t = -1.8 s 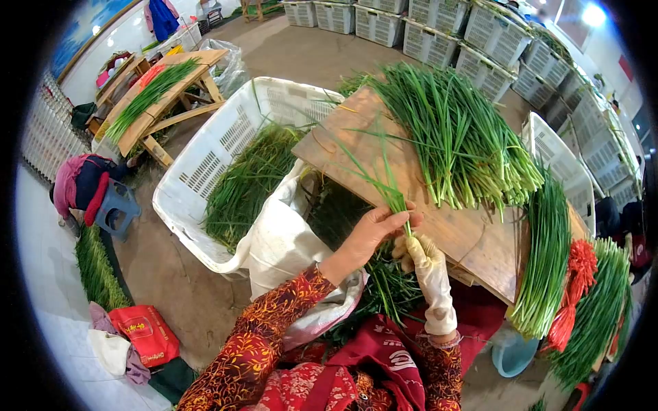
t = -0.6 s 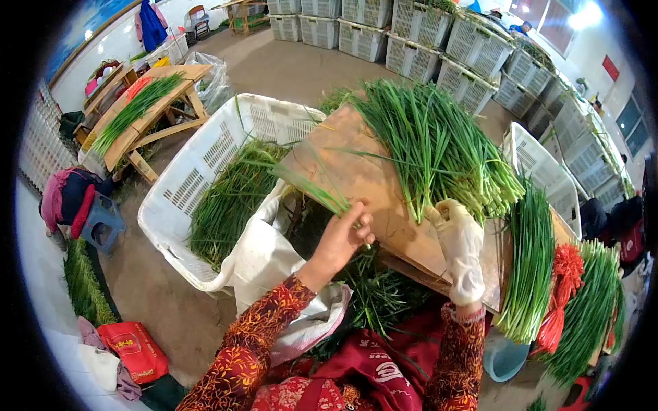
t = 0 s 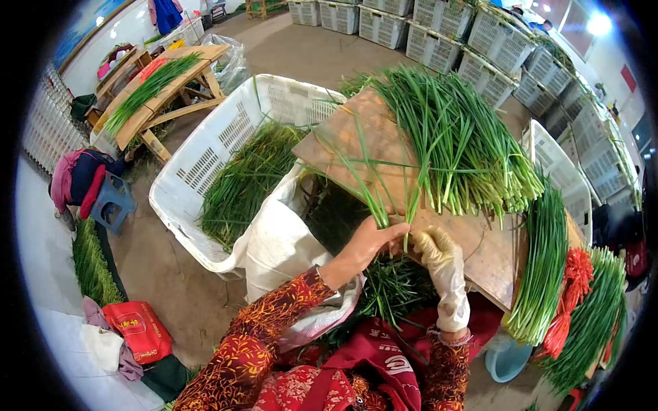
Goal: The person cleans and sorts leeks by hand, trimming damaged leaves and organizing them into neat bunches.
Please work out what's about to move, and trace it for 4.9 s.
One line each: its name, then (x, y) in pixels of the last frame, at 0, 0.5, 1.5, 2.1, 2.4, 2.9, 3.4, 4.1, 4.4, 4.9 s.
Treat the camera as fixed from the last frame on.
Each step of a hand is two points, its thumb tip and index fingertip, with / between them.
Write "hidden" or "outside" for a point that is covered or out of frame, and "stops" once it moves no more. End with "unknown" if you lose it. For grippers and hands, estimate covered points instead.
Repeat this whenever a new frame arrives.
bunch of green leeks: (372, 201) (371, 203) (353, 204) (323, 184) (358, 190) (372, 189) (295, 144) (346, 156) (302, 142) (371, 167)
single green leek: hidden (418, 172) (411, 161) (408, 165) (385, 180) hidden hidden hidden hidden hidden
left hand: (406, 224)/(407, 215) (405, 240)/(403, 237) (382, 225)/(387, 224) (363, 198)/(368, 200) (392, 208)/(391, 211) (392, 221)/(396, 223) (324, 149)/(338, 157) (386, 178)/(392, 171) (337, 150)/(349, 159) (403, 194)/(399, 201)
right hand: (417, 235)/(417, 238) (396, 221)/(402, 212) (427, 190)/(422, 198) (413, 204)/(423, 205) (398, 235)/(399, 241) (411, 210)/(412, 208) (408, 293)/(404, 292) (387, 234)/(383, 229) (390, 295)/(386, 300) (420, 212)/(420, 224)

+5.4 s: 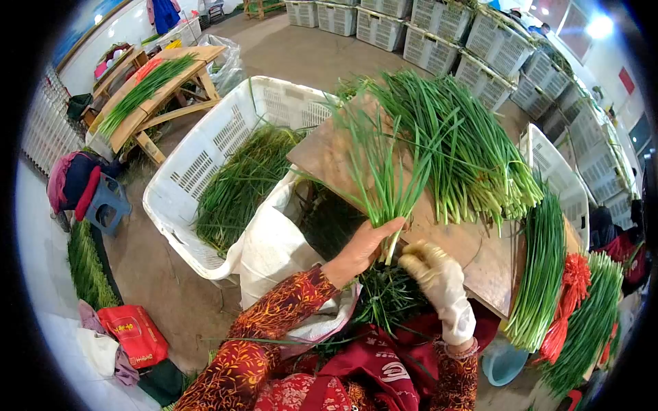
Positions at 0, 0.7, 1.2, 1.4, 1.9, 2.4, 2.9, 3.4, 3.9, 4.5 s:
bunch of green leeks: (382, 187) (360, 178) (338, 182) (349, 190) (380, 193) (371, 188) (375, 194) (373, 198) (354, 194) (375, 196)
single green leek: hidden hidden (437, 172) (432, 170) (409, 191) hidden hidden hidden hidden hidden
left hand: (400, 220)/(403, 220) (374, 203)/(381, 203) (388, 198)/(393, 195) (410, 214)/(413, 211) (410, 233)/(409, 231) (407, 233)/(406, 232) (402, 231)/(406, 228) (397, 224)/(412, 223) (386, 226)/(391, 221) (404, 236)/(408, 238)
right hand: (405, 256)/(411, 249) (420, 273)/(415, 269) (441, 217)/(455, 217) (433, 219)/(440, 225) (420, 213)/(424, 212) (417, 207)/(416, 209) (409, 252)/(414, 252) (410, 253)/(403, 256) (431, 244)/(416, 258) (419, 232)/(418, 228)

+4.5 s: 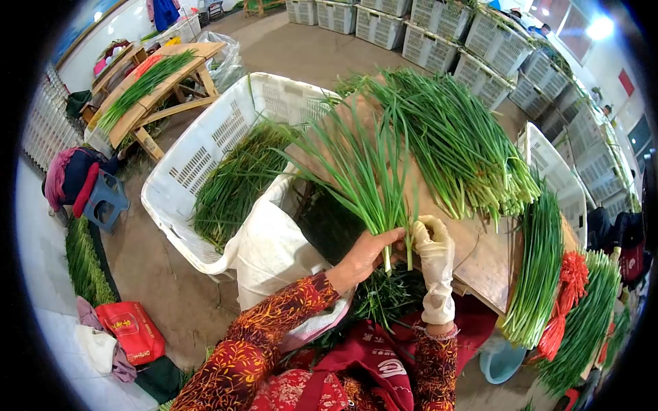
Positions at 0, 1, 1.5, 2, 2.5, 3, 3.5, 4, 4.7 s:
bunch of green leeks: (372, 190) (358, 174) (378, 184) (369, 185) (344, 160) (348, 166) (359, 173) (357, 179) (371, 178)
left hand: (401, 230)/(405, 232) (395, 210)/(397, 209) (408, 222)/(407, 222) (400, 221)/(404, 220) (364, 187)/(371, 182) (387, 192)/(392, 192) (403, 214)/(406, 213) (403, 226)/(401, 223) (402, 225)/(405, 223)
right hand: (417, 226)/(416, 223) (455, 210)/(458, 207) (413, 243)/(418, 240) (444, 227)/(434, 230) (423, 218)/(425, 209) (517, 177)/(495, 190) (515, 173)/(500, 180) (414, 253)/(424, 263) (414, 218)/(412, 219)

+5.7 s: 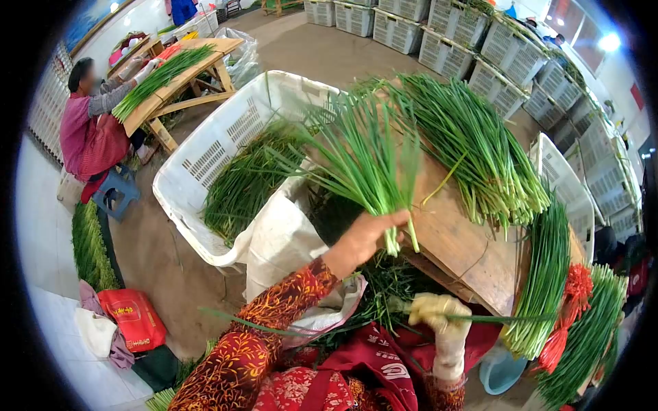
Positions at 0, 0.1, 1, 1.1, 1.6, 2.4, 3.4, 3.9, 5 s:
bunch of green leeks: (370, 173) (352, 158) (361, 184) (346, 177) (363, 174) (368, 179) (367, 181) (308, 146) (363, 191)
small handful of leeks: hidden hidden hidden hidden (487, 149) (430, 171) (425, 177) (425, 187) (426, 188)
left hand: (404, 216)/(404, 213) (391, 197)/(394, 194) (384, 229)/(392, 223) (378, 210)/(387, 204) (400, 206)/(405, 199) (414, 222)/(415, 218) (409, 219)/(415, 214) (354, 158)/(363, 151) (406, 235)/(406, 230)
right hand: (423, 316)/(419, 314) (395, 348)/(390, 347) (428, 321)/(415, 314) (423, 300)/(430, 286) (494, 186)/(508, 190) (430, 234)/(429, 236) (424, 230)/(419, 234) (391, 316)/(398, 303) (413, 253)/(417, 256)

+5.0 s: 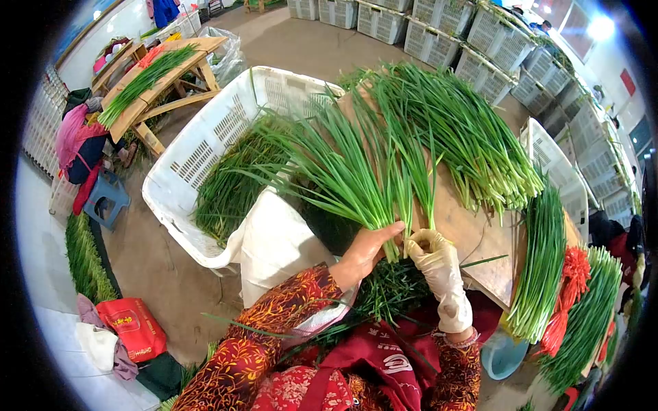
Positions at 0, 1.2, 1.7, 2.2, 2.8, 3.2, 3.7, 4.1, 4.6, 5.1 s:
bunch of green leeks: (355, 183) (350, 171) (311, 158) (358, 175) (367, 171) (325, 161) (330, 168) (354, 176) (345, 172) (360, 153)
small handful of leeks: (419, 177) (416, 170) (416, 171) (413, 176) (406, 171) (401, 168) (409, 167) hidden hidden hidden
left hand: (401, 225)/(401, 220) (397, 217)/(402, 208) (372, 180)/(375, 171) (414, 223)/(415, 218) (416, 215)/(418, 207) (379, 183)/(396, 183) (384, 206)/(391, 201) (400, 217)/(405, 216) (393, 190)/(403, 186) (404, 192)/(405, 193)
right hand: (410, 243)/(413, 245) (415, 231)/(417, 227) (434, 241)/(446, 239) (440, 232)/(433, 234) (425, 239)/(432, 230) (444, 243)/(446, 239) (431, 217)/(434, 218) (413, 241)/(419, 235) (403, 250)/(399, 250) (481, 206)/(485, 197)

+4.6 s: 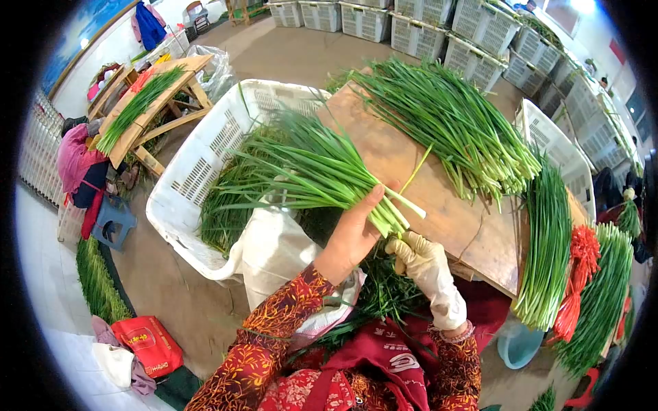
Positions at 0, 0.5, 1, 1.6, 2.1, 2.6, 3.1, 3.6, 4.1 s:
bunch of green leeks: (327, 175) (339, 155) (352, 163) (300, 135) (344, 173) (327, 158) (337, 170) (351, 167) (359, 175)
few green leeks: hidden (446, 156) (431, 161) (418, 167) (418, 167) (421, 165) (411, 162) (400, 182) hidden
left hand: (375, 188)/(387, 182) (386, 188)/(390, 190) (402, 206)/(405, 208) (352, 164)/(356, 158) (394, 218)/(396, 218) (378, 198)/(382, 199) (387, 216)/(388, 213) (391, 210)/(392, 204) (395, 225)/(401, 217)
right hand: (393, 247)/(391, 247) (470, 194)/(475, 185) (455, 209)/(460, 205) (425, 280)/(424, 261) (458, 154)/(455, 160) (452, 211)/(460, 211) (436, 211)/(424, 220) (403, 239)/(395, 247) (405, 241)/(396, 256)

